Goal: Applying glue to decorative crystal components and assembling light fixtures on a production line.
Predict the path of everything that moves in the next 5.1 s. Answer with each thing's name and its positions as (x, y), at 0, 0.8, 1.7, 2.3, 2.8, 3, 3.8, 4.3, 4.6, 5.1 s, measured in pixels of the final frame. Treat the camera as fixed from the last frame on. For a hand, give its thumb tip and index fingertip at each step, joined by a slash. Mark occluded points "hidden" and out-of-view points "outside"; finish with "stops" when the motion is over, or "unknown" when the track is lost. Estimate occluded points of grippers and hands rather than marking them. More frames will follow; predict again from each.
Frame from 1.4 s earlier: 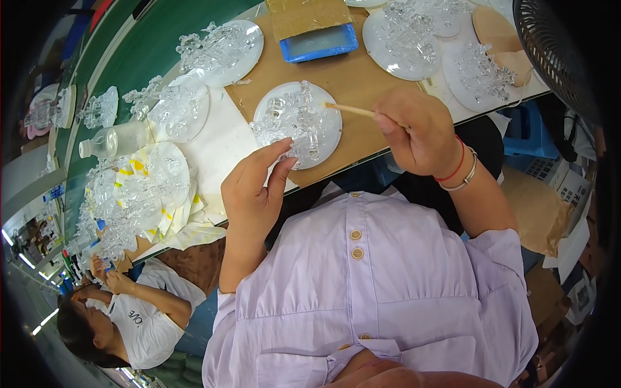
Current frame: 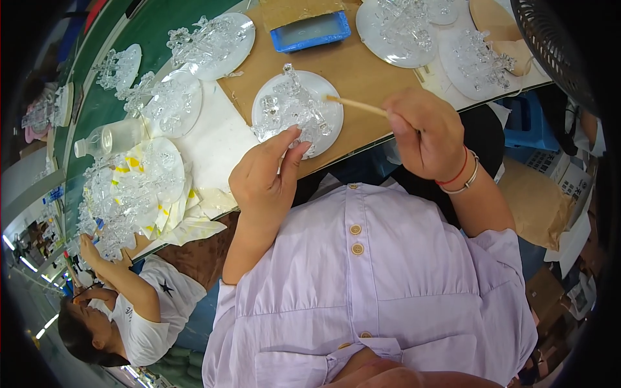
wooden-handled glue brush: (367, 108) (357, 162) (342, 165) (369, 102) (353, 83) (352, 82) (349, 74) (376, 104) (379, 115) (361, 85)
white round light fixture with crystal ornament: (297, 113) (296, 111) (294, 109) (294, 95) (293, 95) (293, 93) (301, 96) (297, 104) stops
white round light fixture with crystal ornament: (120, 68) (120, 68) (120, 68) (120, 68) outside outside (160, 150) (212, 148) stops
left hand: (303, 143)/(294, 131) (286, 140)/(275, 128) outside outside outside outside (135, 205)/(112, 193) (207, 187)/(193, 179) (217, 184)/(202, 177) (333, 140)/(308, 115)
right hand: (393, 112)/(392, 110) (373, 178)/(378, 175) (367, 183)/(369, 178) (400, 111)/(400, 108) (379, 99)/(381, 89) (376, 98)/(377, 87) (371, 86)/(371, 74) (401, 114)/(401, 107) (409, 126)/(409, 119) (393, 90)/(390, 83)

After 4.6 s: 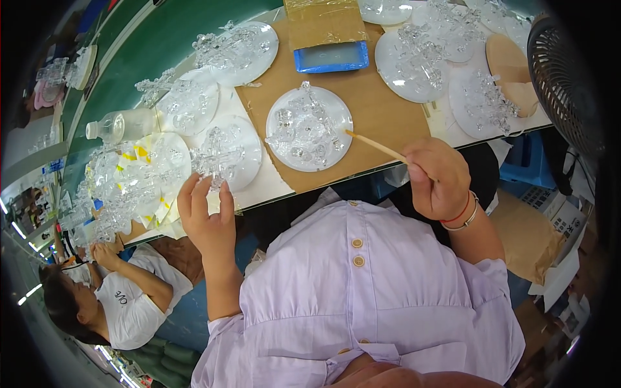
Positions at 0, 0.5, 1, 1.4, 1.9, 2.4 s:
wooden-handled glue brush: (383, 148) (371, 118) (417, 163) (394, 151) (367, 130) (437, 132)
white round light fixture with crystal ornament: (310, 128) (311, 127) (324, 142) (326, 139) (324, 137) (333, 136)
left hand: (223, 187)/(210, 179) (337, 163)/(318, 138) (300, 184)/(303, 164) (298, 208)/(305, 167) (315, 205)/(314, 183) (305, 189)/(327, 164)
right hand: (408, 162)/(410, 156) (399, 127)/(397, 121) (449, 190)/(449, 177) (415, 177)/(421, 169) (382, 156)/(386, 141) (501, 212)/(501, 176)

